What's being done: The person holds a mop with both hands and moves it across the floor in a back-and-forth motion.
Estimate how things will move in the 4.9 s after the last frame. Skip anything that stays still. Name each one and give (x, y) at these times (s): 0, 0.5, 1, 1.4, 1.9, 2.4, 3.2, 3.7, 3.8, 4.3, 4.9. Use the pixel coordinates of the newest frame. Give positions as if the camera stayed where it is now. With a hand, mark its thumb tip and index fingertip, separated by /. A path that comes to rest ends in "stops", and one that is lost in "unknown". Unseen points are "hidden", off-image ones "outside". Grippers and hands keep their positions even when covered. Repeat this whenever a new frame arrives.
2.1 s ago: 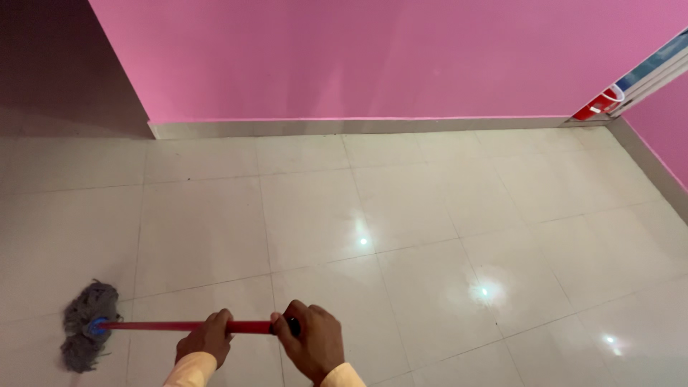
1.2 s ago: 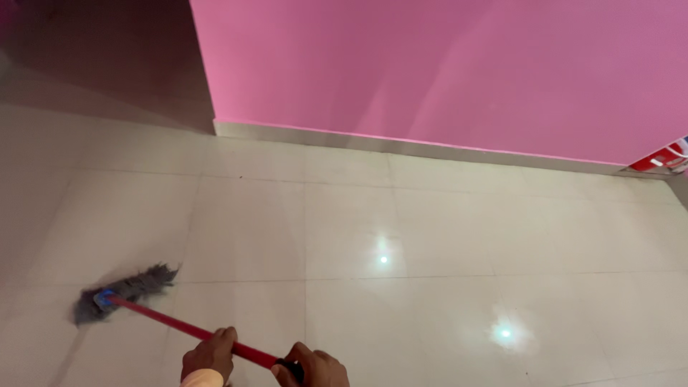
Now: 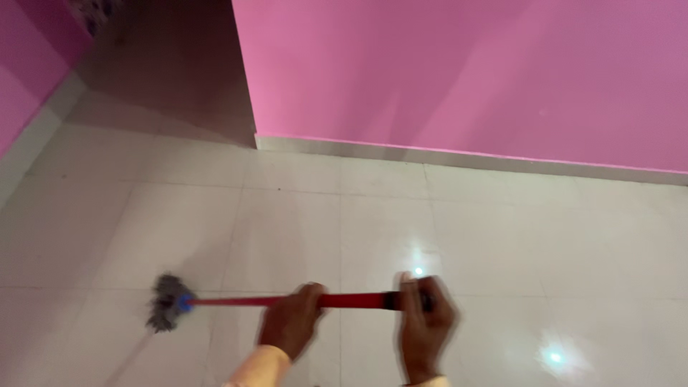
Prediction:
red-handled gray string mop: (253, 301) (126, 311) (106, 308) (81, 310) (87, 300) (79, 332) (121, 342) (97, 332) (121, 337) (73, 358) (192, 347)
left hand: (322, 307)/(317, 297) (197, 323)/(197, 320) (188, 333)/(198, 315) (140, 329)/(148, 329) (190, 299)/(187, 292) (164, 343)/(165, 334) (209, 346)/(206, 339) (195, 340)/(192, 334) (225, 344)/(219, 336) (159, 372)/(168, 360) (274, 353)/(267, 353)
right hand: (405, 276)/(403, 295) (235, 305)/(235, 328) (293, 313)/(288, 335) (169, 332)/(175, 352) (223, 266)/(228, 290) (167, 321)/(178, 340) (250, 329)/(250, 357) (236, 324)/(239, 334) (293, 316)/(288, 334) (189, 364)/(191, 381) (363, 326)/(354, 349)

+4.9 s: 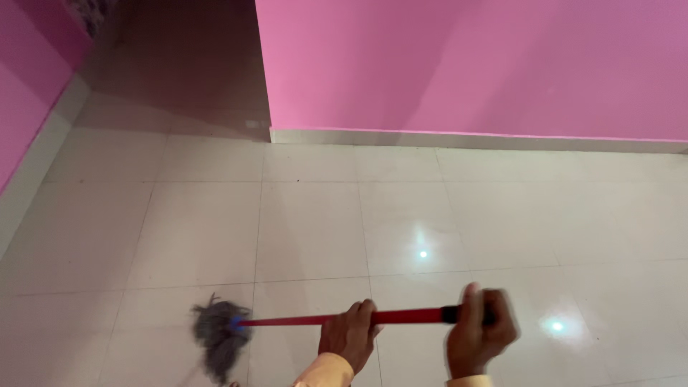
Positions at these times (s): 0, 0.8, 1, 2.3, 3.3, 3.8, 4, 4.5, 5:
red-handled gray string mop: (306, 320) (237, 372) outside outside outside outside outside (54, 343) (110, 292)
left hand: (373, 322)/(365, 323) (332, 362)/(323, 351) outside outside outside outside outside (137, 343)/(138, 328) (168, 299)/(169, 288)
right hand: (474, 285)/(466, 307) (438, 330)/(436, 348) outside outside outside outside outside (135, 341)/(155, 342) (162, 247)/(175, 260)

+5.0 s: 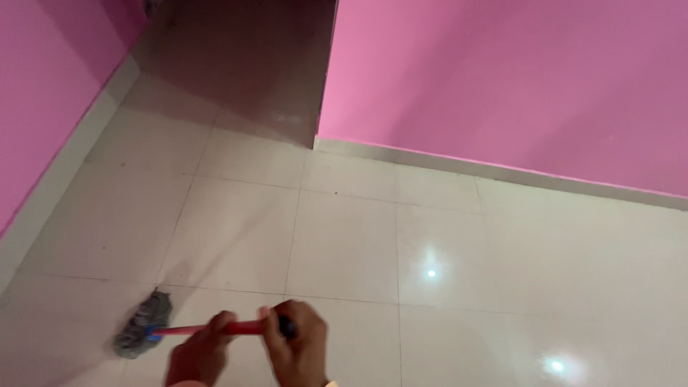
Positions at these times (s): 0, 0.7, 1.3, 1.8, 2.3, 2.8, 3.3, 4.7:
red-handled gray string mop: (193, 330) (112, 252) (55, 235) (140, 237) (41, 242) (105, 228) (50, 258) (97, 232)
left hand: (234, 331)/(235, 318) (205, 268)/(210, 256) (139, 243)/(138, 242) (219, 238)/(219, 235) (128, 264)/(128, 261) (190, 239)/(189, 236) (130, 276)/(130, 274) (179, 239)/(178, 237)
right hand: (268, 304)/(276, 317) (267, 201)/(263, 221) (122, 192)/(135, 211) (257, 175)/(258, 201) (132, 237)/(142, 240) (213, 174)/(217, 198) (112, 233)/(131, 240) (189, 178)/(196, 196)

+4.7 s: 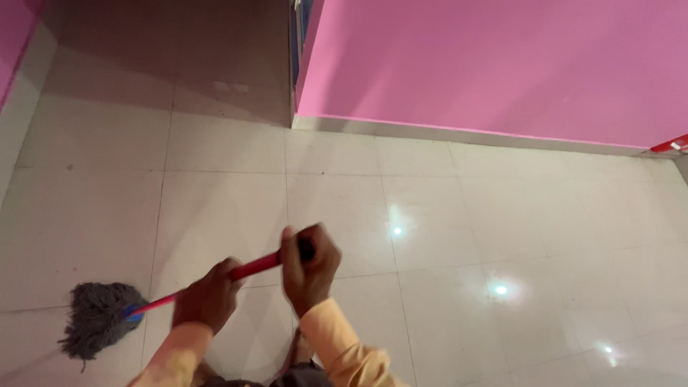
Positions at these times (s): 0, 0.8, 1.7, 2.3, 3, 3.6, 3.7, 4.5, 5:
red-handled gray string mop: (172, 298) (172, 307) (20, 303) outside outside outside outside outside outside
left hand: (240, 278)/(234, 274) (251, 284)/(247, 279) (147, 284)/(144, 277) (90, 339)/(65, 360) outside/(92, 379) outside outside outside outside
right hand: (284, 227)/(292, 245) (302, 232)/(312, 248) (178, 234)/(188, 250) outside/(75, 381) outside outside outside outside outside

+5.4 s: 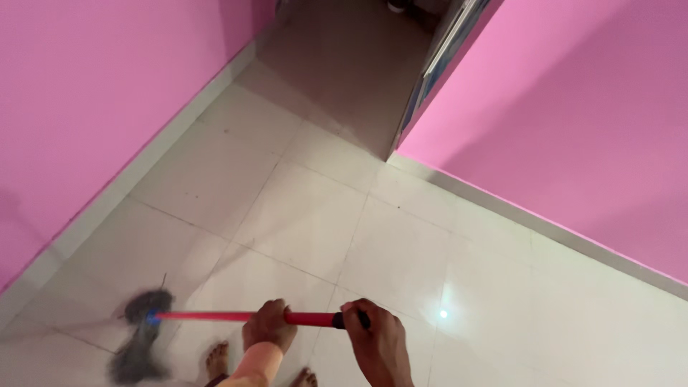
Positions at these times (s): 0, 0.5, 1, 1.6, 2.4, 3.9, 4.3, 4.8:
red-handled gray string mop: (228, 316) (298, 260) (196, 320) (263, 317) (276, 321) (233, 294) (240, 280) (245, 303)
left hand: (291, 310)/(288, 317) (347, 276)/(342, 283) (272, 327)/(269, 317) (315, 320)/(313, 312) (335, 319)/(327, 313) (257, 311)/(257, 306) (294, 288)/(292, 276) (271, 321)/(270, 316)
right hand: (351, 307)/(350, 313) (408, 285)/(404, 306) (333, 308)/(335, 325) (409, 281)/(400, 310) (454, 289)/(450, 317) (324, 302)/(329, 319) (378, 280)/(380, 293) (336, 321)/(336, 338)

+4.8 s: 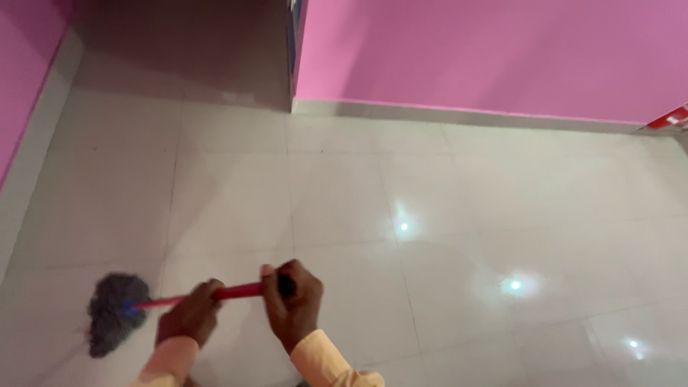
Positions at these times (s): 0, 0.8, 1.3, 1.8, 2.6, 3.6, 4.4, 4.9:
red-handled gray string mop: (174, 301) (221, 286) (141, 309) (229, 262) (199, 267) (202, 275) (205, 275) (165, 280)
left hand: (222, 305)/(220, 301) (287, 274)/(280, 266) (204, 309)/(201, 307) (272, 280)/(268, 268) (264, 259)/(256, 257) (268, 266)/(258, 264) (252, 269)/(243, 261) (217, 279)/(213, 279)
right hand: (266, 270)/(275, 284) (345, 218)/(348, 242) (247, 293)/(256, 292) (329, 228)/(336, 254) (321, 206)/(328, 226) (310, 213)/(319, 238) (293, 238)/(304, 253) (240, 245)/(257, 263)

